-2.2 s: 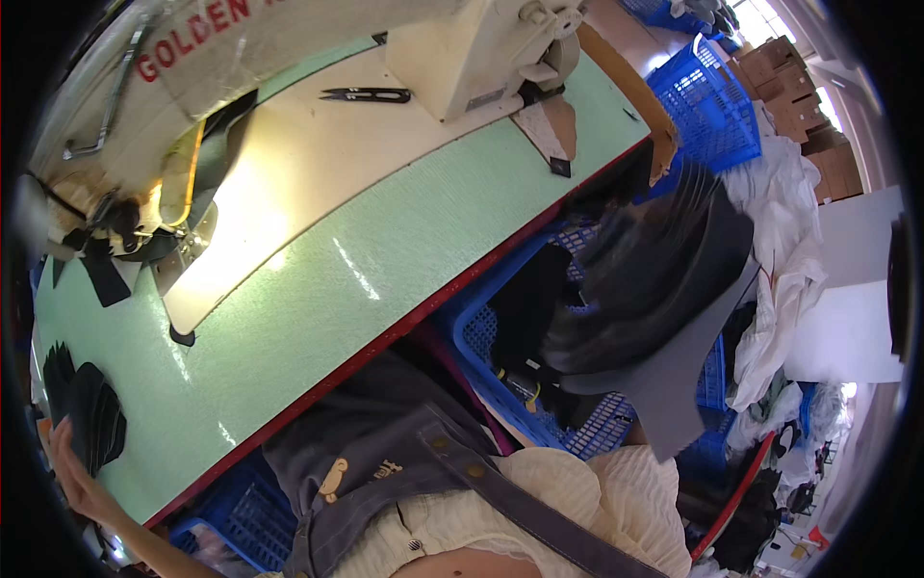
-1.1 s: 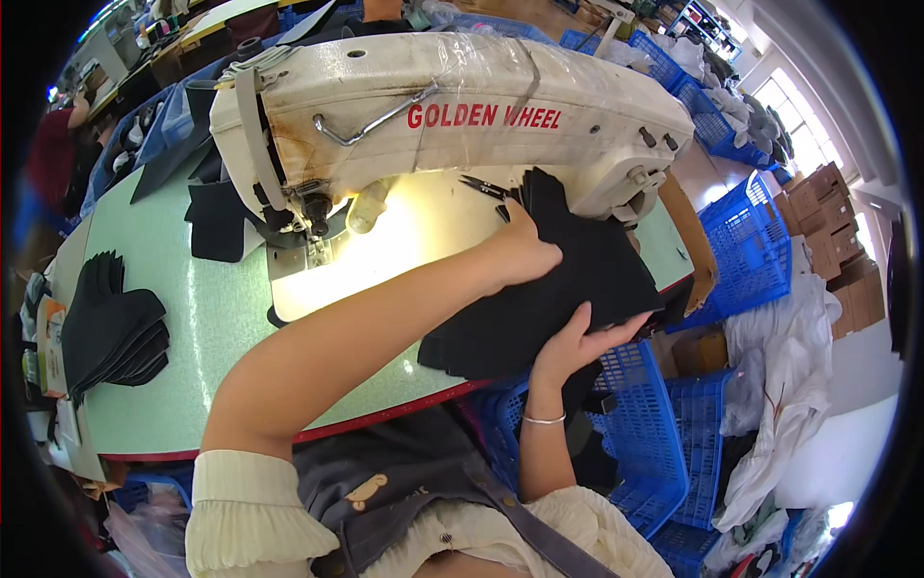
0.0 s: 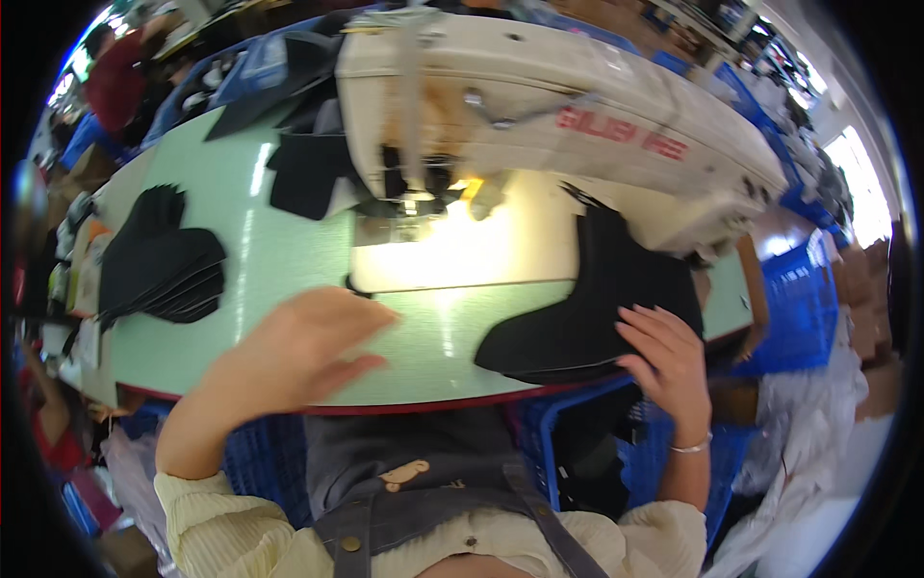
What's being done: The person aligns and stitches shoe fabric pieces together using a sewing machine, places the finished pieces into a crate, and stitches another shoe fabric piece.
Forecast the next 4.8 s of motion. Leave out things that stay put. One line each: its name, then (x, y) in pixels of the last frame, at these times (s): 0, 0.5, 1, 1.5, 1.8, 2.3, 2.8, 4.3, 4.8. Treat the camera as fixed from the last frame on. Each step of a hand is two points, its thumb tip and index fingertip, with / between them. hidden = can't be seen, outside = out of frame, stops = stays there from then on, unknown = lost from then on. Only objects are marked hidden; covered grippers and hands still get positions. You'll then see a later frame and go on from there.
black shoe fabric piece: hidden (514, 290) (478, 309) (467, 295) (454, 318) (442, 324) (418, 336) (436, 320) (466, 279)
black shoe fabric piece with gray back: hidden (155, 254) (143, 257) (139, 243) (281, 296) (252, 313) (196, 277) (360, 276) (381, 318)
left hand: (371, 363)/(394, 315) (187, 300)/(163, 223) (155, 303)/(143, 266) (126, 276)/(120, 226) (348, 373)/(370, 300) (273, 341)/(262, 301) (218, 317)/(236, 291) (359, 287)/(364, 274) (387, 346)/(389, 329)
right hand: (616, 363)/(626, 328) (550, 321)/(494, 284) (524, 313)/(470, 301) (489, 292)/(455, 256) (475, 312)/(445, 270) (475, 306)/(439, 264) (429, 326)/(407, 282) (464, 316)/(427, 272) (466, 316)/(457, 295)

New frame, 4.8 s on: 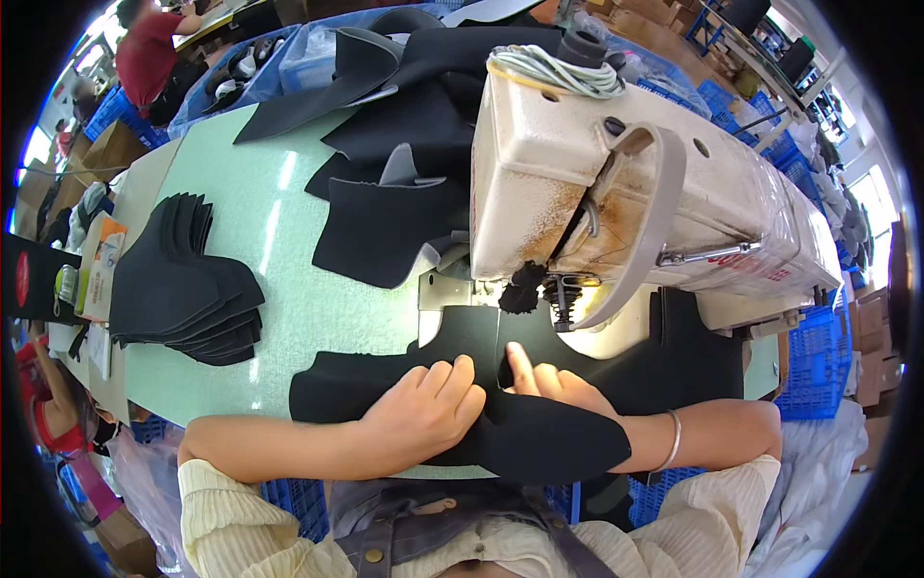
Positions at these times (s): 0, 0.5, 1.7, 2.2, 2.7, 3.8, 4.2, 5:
black shoe fabric piece: (534, 347) (496, 426) (498, 384) (497, 374) (490, 361) (486, 434) (465, 422) (527, 354)
black shoe fabric piece with gray back: (448, 390) (431, 372) (450, 397) (453, 387) (439, 379) (430, 352) (423, 328) (416, 303)
left hand: (448, 413)/(452, 398) (444, 391)/(456, 342) (458, 415)/(472, 351) (458, 406)/(474, 338) (456, 403)/(473, 326) (426, 399)/(470, 339) (417, 373)/(467, 330) (444, 365)/(474, 321)
right hand: (529, 384)/(524, 364) (534, 413)/(503, 374) (526, 393)/(498, 351) (532, 386)/(498, 355) (546, 388)/(520, 349) (582, 359)/(561, 340) (564, 374)/(545, 360) (543, 361)/(529, 344)

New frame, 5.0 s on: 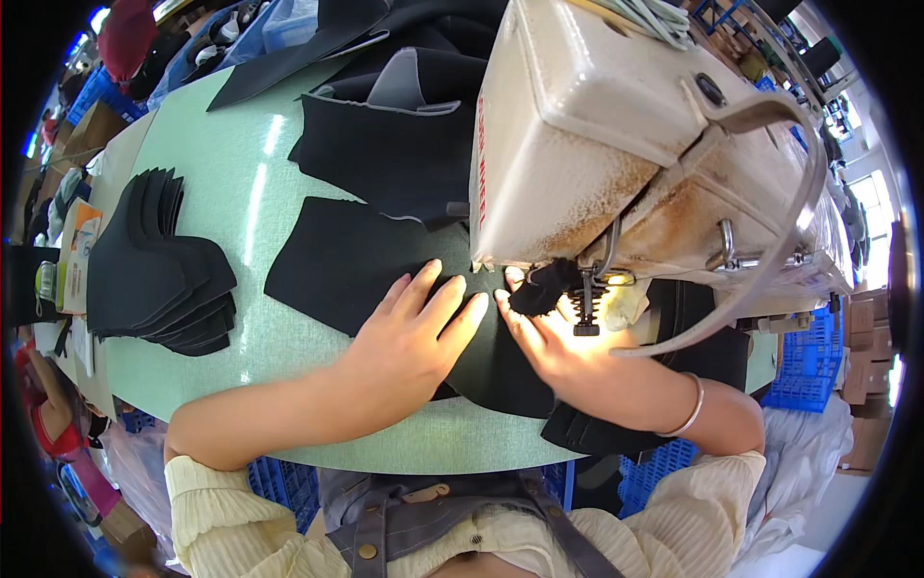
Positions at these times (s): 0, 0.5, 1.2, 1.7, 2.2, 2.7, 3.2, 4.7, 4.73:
black shoe fabric piece: (527, 340) (447, 396) (472, 401) (473, 383) (463, 362) (497, 331) (508, 329) (491, 269) (492, 271)
black shoe fabric piece with gray back: (404, 282) (409, 273) (420, 259) (410, 233) (412, 228) (415, 224) (424, 205) (423, 173) (427, 174)
left hand: (436, 351)/(469, 303) (407, 317)/(463, 297) (419, 344)/(463, 312) (414, 324)/(457, 303) (458, 322)/(466, 297) (425, 345)/(468, 314) (413, 316)/(454, 292) (423, 293)/(444, 282) (425, 292)/(446, 280)
right hand: (544, 347)/(531, 329) (568, 324)/(544, 299) (567, 331)/(527, 302) (547, 321)/(526, 285) (509, 358)/(491, 319) (525, 370)/(508, 324) (535, 348)/(506, 308) (557, 325)/(541, 296) (558, 319)/(537, 289)

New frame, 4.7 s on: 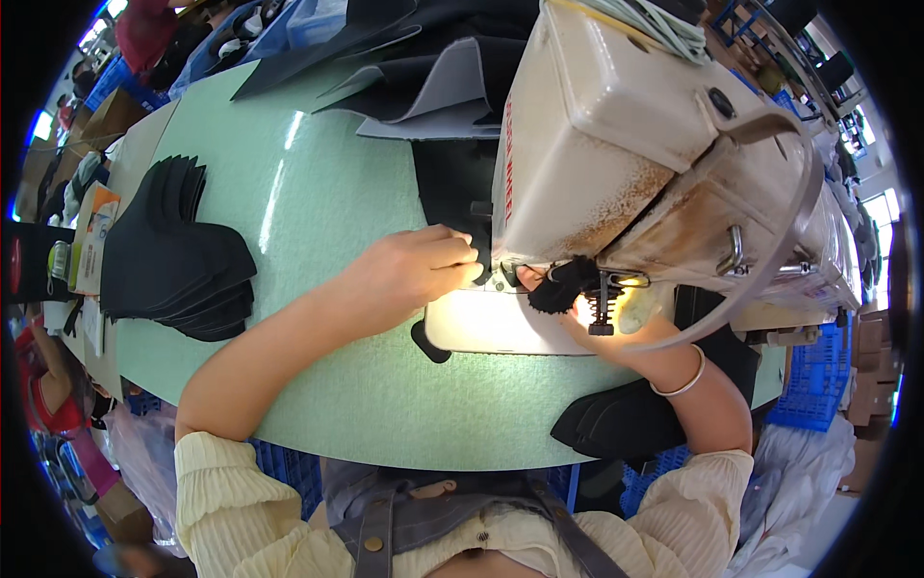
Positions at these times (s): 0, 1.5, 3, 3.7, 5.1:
black shoe fabric piece: hidden hidden (568, 378) (526, 375) (514, 366)
black shoe fabric piece with gray back: hidden (167, 253) (413, 350) (418, 343) (424, 352)
left hand: (443, 288)/(465, 277) (421, 297)/(437, 271) (371, 413)/(421, 351) (458, 357)/(480, 308) (474, 361)/(491, 311)
right hand: (571, 321)/(551, 292) (567, 322)/(548, 284) (603, 421)/(559, 362) (559, 362)/(542, 318) (543, 369)/(522, 323)

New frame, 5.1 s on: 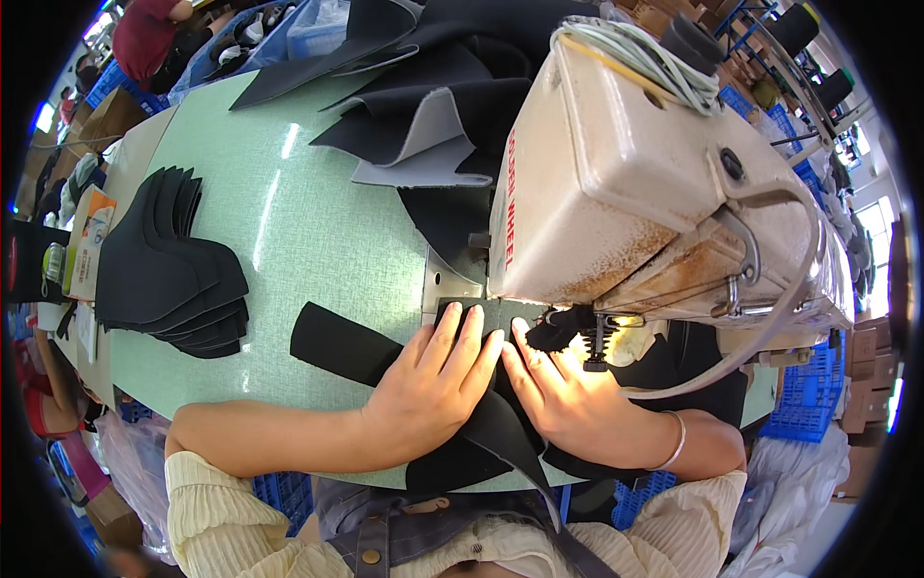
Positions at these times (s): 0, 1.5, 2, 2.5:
black shoe fabric piece: (508, 390) (522, 385) (518, 389) (527, 392)
black shoe fabric piece with gray back: (419, 376) (420, 339) (419, 327) (419, 328)
left hand: (468, 385)/(486, 336) (455, 361)/(481, 321) (435, 373)/(479, 319) (405, 392)/(462, 330)
right hand: (537, 394)/(517, 348) (548, 372)/(537, 355) (547, 384)/(524, 346) (552, 385)/(526, 346)

